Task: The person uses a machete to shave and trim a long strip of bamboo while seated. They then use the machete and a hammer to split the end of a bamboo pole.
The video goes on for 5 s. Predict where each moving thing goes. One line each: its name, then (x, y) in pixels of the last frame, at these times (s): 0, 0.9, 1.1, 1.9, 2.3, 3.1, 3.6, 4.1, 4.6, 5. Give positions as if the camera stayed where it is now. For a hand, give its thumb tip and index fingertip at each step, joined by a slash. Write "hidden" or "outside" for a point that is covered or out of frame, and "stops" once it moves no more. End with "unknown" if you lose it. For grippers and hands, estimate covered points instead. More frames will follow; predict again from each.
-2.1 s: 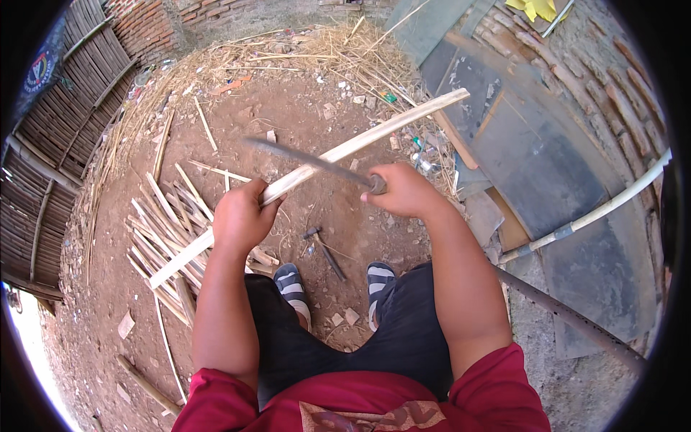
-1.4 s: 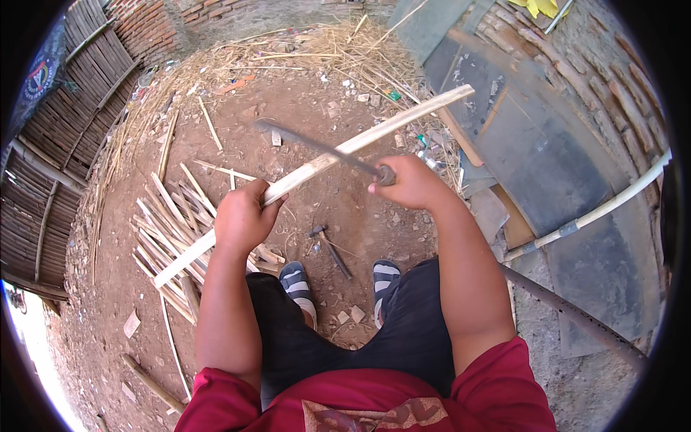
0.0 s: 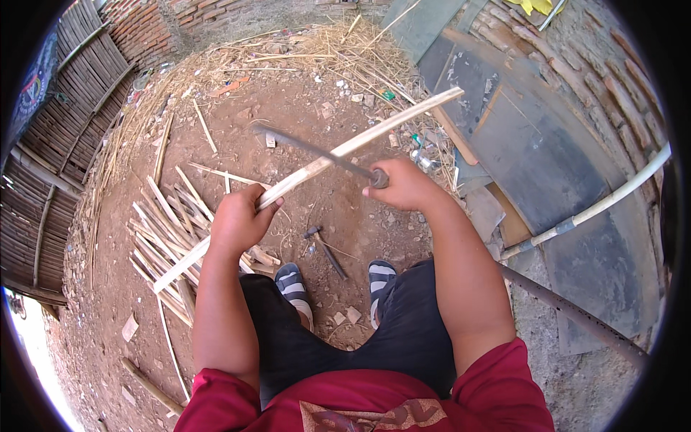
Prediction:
machete with wooden handle: (327, 156) (362, 129) (306, 186) (399, 112) (319, 163) (361, 133) (391, 117) (390, 109) (414, 105) (443, 107)
long pale bamboo strip: (310, 170) (297, 164) (311, 178) (299, 169) (313, 174) (303, 169) (300, 169) (300, 170) (297, 170) (243, 168)
left hand: (279, 203)/(261, 206) (275, 201)/(255, 206) (285, 207)/(263, 207) (274, 199)/(255, 201) (281, 208)/(264, 214) (281, 200)/(263, 202) (281, 199)/(263, 200) (278, 201)/(260, 204) (276, 201)/(257, 203) (229, 200)/(214, 206)
right hand: (368, 190)/(379, 181) (380, 174)/(391, 168) (357, 199)/(367, 184) (395, 164)/(407, 165) (366, 193)/(376, 182) (383, 179)/(394, 171) (391, 173)/(402, 168) (381, 168)/(392, 163) (392, 158)/(403, 163) (415, 148)/(423, 152)

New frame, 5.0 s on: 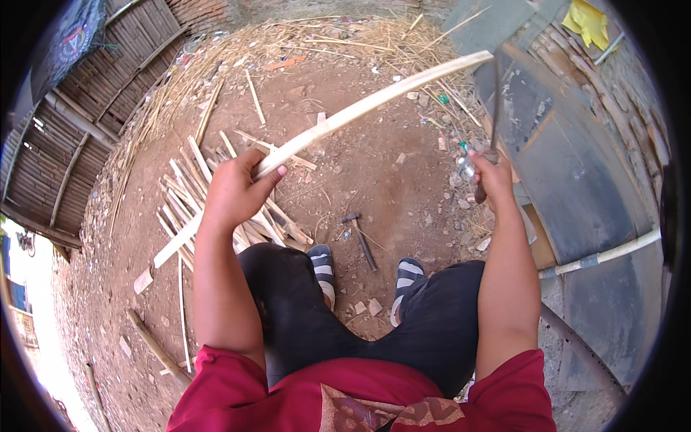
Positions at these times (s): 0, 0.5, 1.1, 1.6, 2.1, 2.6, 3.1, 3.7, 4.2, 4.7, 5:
machete with wooden handle: (496, 119) (492, 134) (502, 144) (518, 140) (512, 122) (457, 134) (429, 102) (457, 131) (533, 111) (539, 74) (542, 81)
long pale bamboo strip: (297, 144) (236, 234) (250, 245) (250, 245) (250, 245) (250, 245) (250, 245) (250, 245) hidden hidden hidden
thick brown bamboo pole: (217, 263) (217, 263) (217, 263) (217, 263) (249, 326) (239, 323) (191, 325) (138, 170) (365, 80) (447, 128) (445, 135)
left hand: (280, 173)/(263, 177) (231, 250)/(212, 244) (250, 425)/outside (251, 414)/(242, 429) (282, 412)/(260, 410) (284, 412)/(254, 409) (205, 421)/(172, 416) (88, 140)/(69, 84) (338, 50)/outside (456, 76)/outside (439, 77)/(433, 3)
right hand: (465, 154)/(471, 159) (476, 156)/(482, 165) (483, 156)/(491, 170) (493, 155)/(501, 167) (489, 138)/(497, 152) (441, 165)/(457, 175) (415, 140)/(429, 143) (459, 169)/(469, 152) (528, 168)/(536, 153) (555, 147)/(556, 128) (556, 157)/(558, 137)

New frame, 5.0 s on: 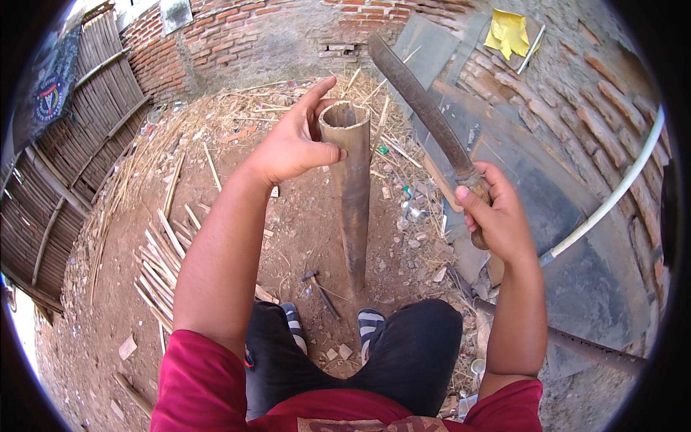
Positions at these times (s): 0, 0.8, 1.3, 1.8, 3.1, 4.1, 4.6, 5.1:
machete with wooden handle: (437, 125) (409, 129) (417, 127) (410, 126) (428, 128) (406, 124) (338, 92) (375, 127)
thick brown bamboo pole: (354, 197) (357, 207) (362, 199) (361, 187) (367, 186) (370, 179) (349, 151) (355, 181)
hammer with dark handle: (323, 294) (323, 294) (323, 294) (323, 294) (319, 294) (310, 233) (355, 160) (358, 195)
left hand: (339, 153)/(336, 84) (374, 170)/(311, 116) (375, 160)/(328, 99) (373, 156)/(337, 104) (339, 319)/(332, 316) (336, 272)/(331, 262) (378, 232)/(378, 213) (379, 272)/(364, 235)
right hand: (456, 189)/(463, 169) (444, 201)/(448, 180) (448, 194)/(454, 176) (436, 182)/(452, 160) (429, 180)/(447, 122) (408, 156)/(408, 177) (359, 164)/(366, 208) (361, 175)/(360, 211)

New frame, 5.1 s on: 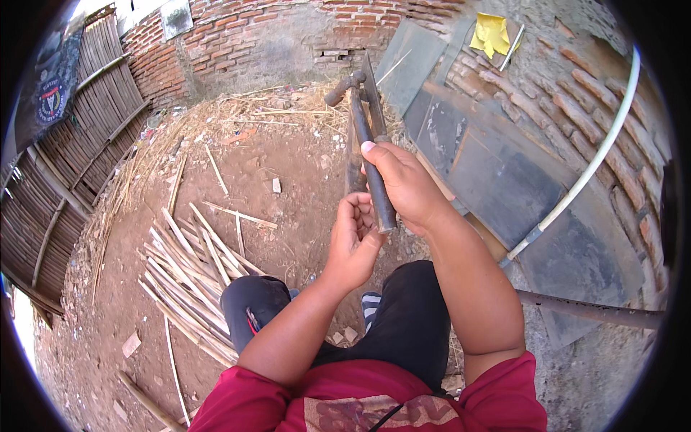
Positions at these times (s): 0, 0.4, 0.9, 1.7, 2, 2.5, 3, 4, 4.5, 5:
machete with wooden handle: (375, 106) (367, 113) (329, 126) (300, 105) (327, 116) (304, 111) (306, 115) (314, 121) (306, 121) (308, 131)
thick brown bamboo pole: (354, 167) (356, 136) (342, 179) (339, 173) (357, 179) (346, 184) (346, 186) (350, 179) (343, 181) (341, 182)
hammer with dark handle: (367, 146) (356, 161) (385, 140) (407, 156) (444, 112) (439, 78) (444, 68) (374, 158) stops
left hand: (383, 227)/(368, 197) (376, 217)/(346, 182) (313, 190)/(296, 160) (269, 139)/(250, 139) (294, 152)/(266, 145) (244, 151)/(241, 138) (243, 156)/(243, 142) (260, 168)/(250, 155) (277, 168)/(247, 159) (280, 181)/(255, 171)
right hand: (366, 141)/(366, 170) (357, 148)/(346, 178) (395, 141)/(372, 160) (392, 172)/(396, 180) (447, 138)/(443, 146) (457, 87)/(452, 105) (453, 85)/(451, 102) (334, 185)/(355, 184) (333, 186)/(350, 183) (330, 182)/(348, 170)

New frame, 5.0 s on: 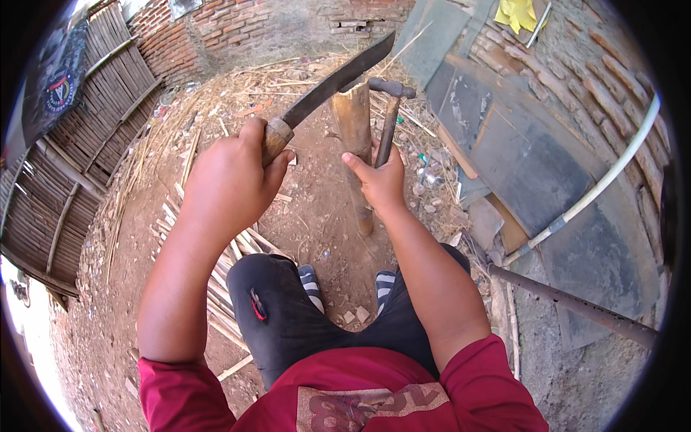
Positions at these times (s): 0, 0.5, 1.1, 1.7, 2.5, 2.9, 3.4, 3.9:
machete with wooden handle: (316, 97) (321, 100) (295, 86) (313, 90) (309, 96) (304, 99) (295, 90) (300, 78)
thick brown bamboo pole: (357, 154) (362, 155) (348, 154) (353, 157) (352, 156) (350, 157) (347, 155) (346, 146)
hammer with dark handle: (389, 127) (394, 129) (476, 41) (463, 15) (426, 46) (451, 23) (421, 73) (422, 147)
left hand: (284, 154)/(257, 143) (287, 159)/(263, 145) (242, 147)/(238, 120) (253, 151)/(246, 134) (248, 153)/(243, 134) (244, 155)/(239, 139) (240, 138)/(236, 123) (266, 113)/(239, 110)
right hand: (345, 154)/(366, 142) (349, 156)/(371, 144) (488, 75)/(485, 67) (463, 32)/(464, 27) (445, 57)/(449, 48) (456, 56)/(459, 49) (438, 89)/(442, 83) (389, 166)/(398, 171)

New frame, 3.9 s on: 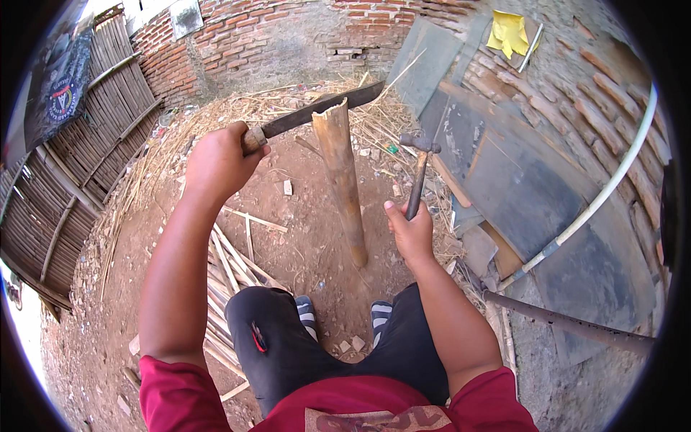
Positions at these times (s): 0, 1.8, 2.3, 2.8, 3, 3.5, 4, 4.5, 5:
machete with wooden handle: (299, 117) (314, 141) (314, 141) (314, 141) (321, 137) (338, 124) (335, 122) (328, 123) (330, 127)
thick brown bamboo pole: (343, 186) (356, 199) (355, 197) (353, 199) (360, 195) (371, 191) stops
hammer with dark handle: (417, 184) (389, 183) (388, 181) (385, 180) (391, 178) (487, 154) (514, 78) (492, 81) (458, 112)
right hand: (385, 203)/(394, 207) (345, 219)/(368, 198) (347, 219)/(369, 199) (343, 218)/(366, 196) (349, 214)/(371, 192) (479, 176)/(479, 176) (522, 112)/(515, 113) (500, 118)/(495, 125) (478, 136)/(475, 143)

